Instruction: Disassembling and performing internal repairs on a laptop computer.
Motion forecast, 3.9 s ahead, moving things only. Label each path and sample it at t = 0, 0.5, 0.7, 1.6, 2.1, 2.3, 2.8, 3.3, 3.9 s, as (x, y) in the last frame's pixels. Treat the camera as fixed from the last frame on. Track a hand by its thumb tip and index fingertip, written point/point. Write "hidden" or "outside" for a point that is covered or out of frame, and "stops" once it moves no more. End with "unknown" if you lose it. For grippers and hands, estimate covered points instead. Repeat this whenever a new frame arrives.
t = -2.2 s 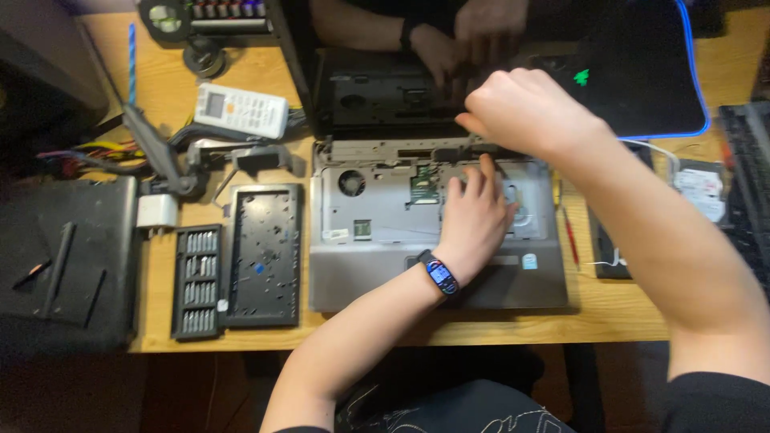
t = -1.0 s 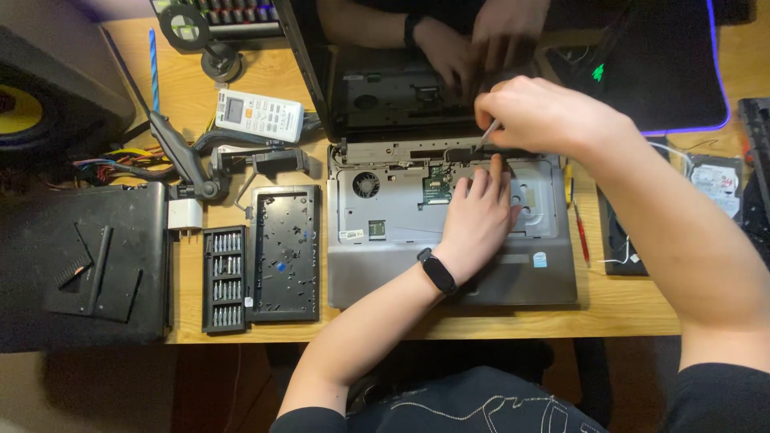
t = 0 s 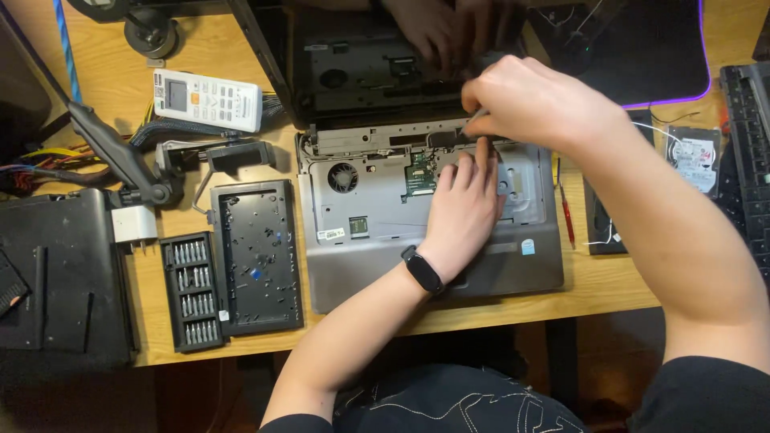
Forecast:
silver precision screwdriver: (474, 120) (468, 126) (472, 121) (508, 104) (504, 219) (494, 227) (501, 223) (490, 224) (487, 230)
black rectangular screw tray: (259, 257) (259, 257) (259, 257) (259, 257) (259, 257) (238, 268) (218, 285) stops
left hand: (498, 197)/(488, 153) (497, 199)/(487, 156) (496, 199)/(485, 157) (494, 200)/(491, 157) (299, 330)/(282, 309) (272, 352)/(256, 338) (244, 324)/(231, 317) (222, 236)/(202, 229) (204, 245)/(202, 242)
right hand: (469, 124)/(491, 109) (471, 128)/(479, 113) (470, 131)/(476, 111) (493, 118)/(506, 101) (527, 239)/(520, 238) (516, 242)/(510, 244) (522, 238)/(516, 239) (510, 238)/(504, 237) (504, 244)/(494, 238)

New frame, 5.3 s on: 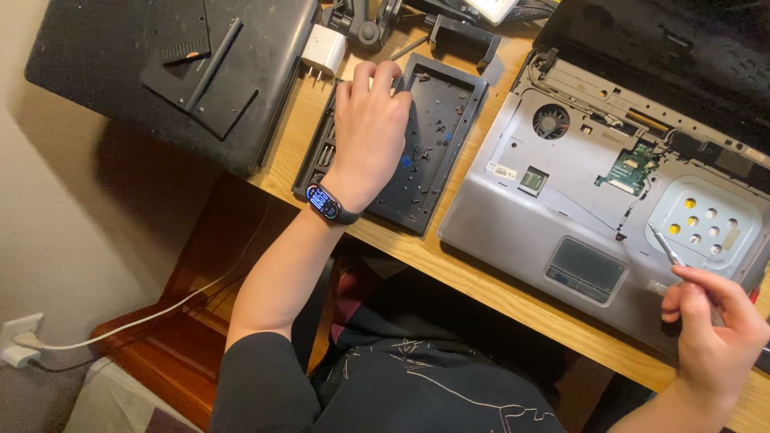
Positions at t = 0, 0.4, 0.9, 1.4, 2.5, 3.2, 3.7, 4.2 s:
left hand: (396, 110)/(400, 106) (411, 101)/(418, 91) (424, 96)/(416, 80) (428, 86)/(421, 77) (416, 156)/(431, 163) (409, 117)/(407, 109) (373, 131)/(391, 116) (407, 102)/(408, 85)
right hand: (690, 283)/(681, 275) (689, 284)/(679, 277) (687, 289)/(678, 280) (682, 286)/(672, 279) (692, 296)/(684, 289) stops

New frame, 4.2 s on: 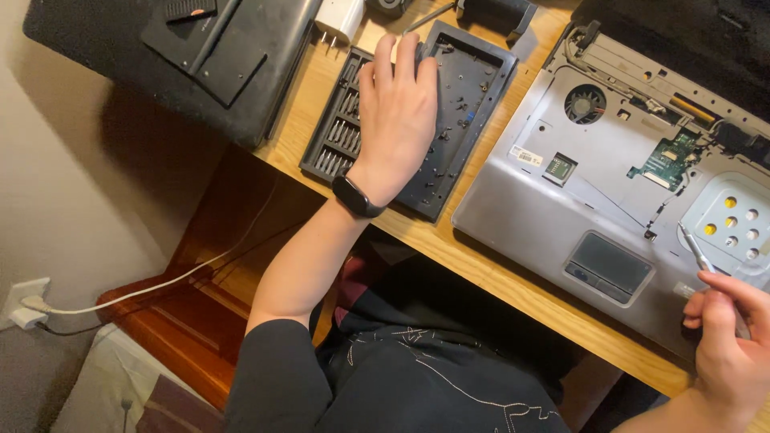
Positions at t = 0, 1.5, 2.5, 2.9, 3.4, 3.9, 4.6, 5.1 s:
silver precision screwdriver: (705, 266) (706, 253) (700, 266) (699, 265) (696, 286) (470, 203) (496, 168) (499, 188)
left hand: (421, 86)/(423, 68) (388, 201)/(395, 167) (369, 192)/(383, 167) (401, 204)/(417, 199) (412, 216)/(386, 174) (420, 231)/(423, 213) (419, 237)/(424, 216) (418, 238)/(423, 215)
right hand: (717, 298)/(706, 290) (720, 297)/(705, 285) (713, 299)/(699, 291) (711, 300)/(698, 293) (701, 303)/(700, 284) (475, 216)/(466, 194) (500, 175)/(492, 160) (508, 192)/(497, 177)

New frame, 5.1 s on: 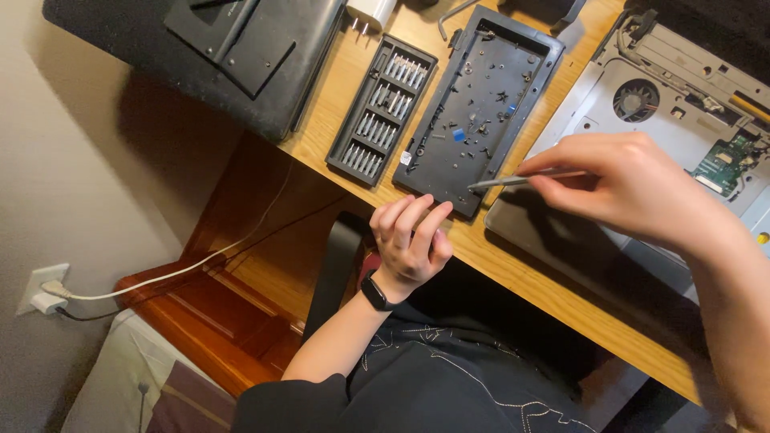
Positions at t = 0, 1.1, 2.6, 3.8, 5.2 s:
silver precision screwdriver: (529, 179) (549, 124) (769, 368) (720, 352) (683, 330)
left hand: (438, 228)/(446, 205) (442, 201)/(446, 184) (644, 283)/(651, 289) (613, 294)/(620, 288) (658, 328)/(688, 327)
right hand: (540, 183)/(528, 167) (556, 135)/(546, 116) outside (739, 365)/(729, 348) (692, 348)/(714, 329)

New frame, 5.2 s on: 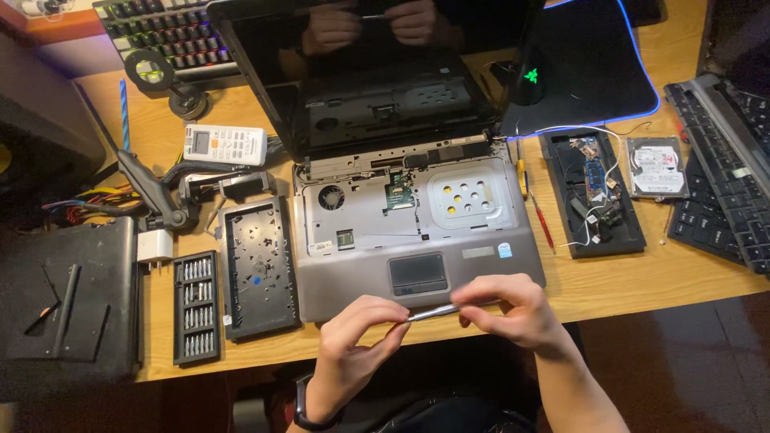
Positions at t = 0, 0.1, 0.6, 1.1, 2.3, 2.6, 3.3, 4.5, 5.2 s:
silver precision screwdriver: (450, 309) (467, 305) (488, 274) (573, 156) (520, 118) (515, 129) (500, 142) hidden (497, 142)
left hand: (405, 324)/(402, 313) (409, 324)/(406, 315) (441, 298)/(433, 286) (487, 215)/(480, 186) (483, 185)/(480, 162) stops
right hand: (466, 315)/(459, 296) (473, 313)/(466, 290) (486, 278)/(475, 273) (565, 154)/(560, 154) (505, 131)/(518, 115) (508, 140)/(512, 125) (495, 136)/(517, 127) (499, 141)/(527, 125) (498, 140)/(510, 126)

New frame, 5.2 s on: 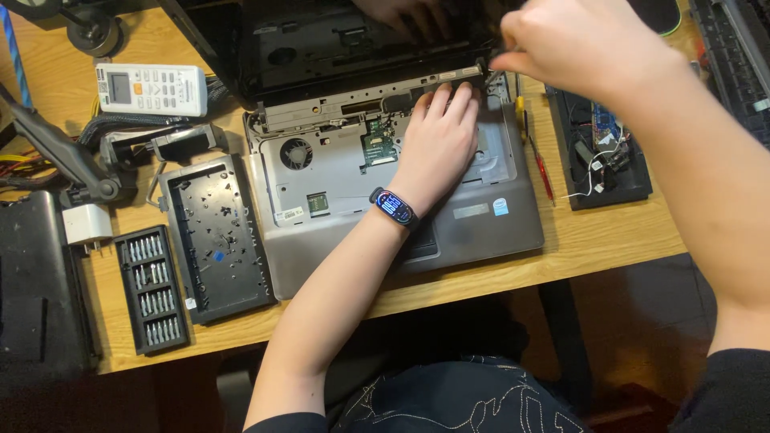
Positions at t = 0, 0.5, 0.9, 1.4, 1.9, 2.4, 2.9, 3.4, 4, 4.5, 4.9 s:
silver precision screwdriver: (494, 72) (507, 55) (493, 70) (510, 54) (529, 57) (439, 115) (432, 119) (433, 121) (424, 129) (425, 134) (426, 146)
left hand: (471, 129)/(471, 96) (469, 128)/(469, 95) (468, 127)/(469, 95) (467, 126)/(469, 94) (454, 162)/(453, 114) (385, 160)/(378, 126) (386, 162)/(384, 129) (383, 164)/(388, 131) (385, 164)/(390, 132) (384, 162)/(388, 131) (383, 165)/(387, 137)
right hand: (496, 70)/(511, 49) (500, 72)/(512, 49) (503, 66)/(556, 49) (513, 64)/(526, 42) (521, 79)/(543, 58) (440, 124)/(434, 107) (440, 123)/(434, 112) (441, 127)/(437, 119) (436, 130)/(435, 124) (434, 139)/(431, 133) (438, 149)/(438, 143)

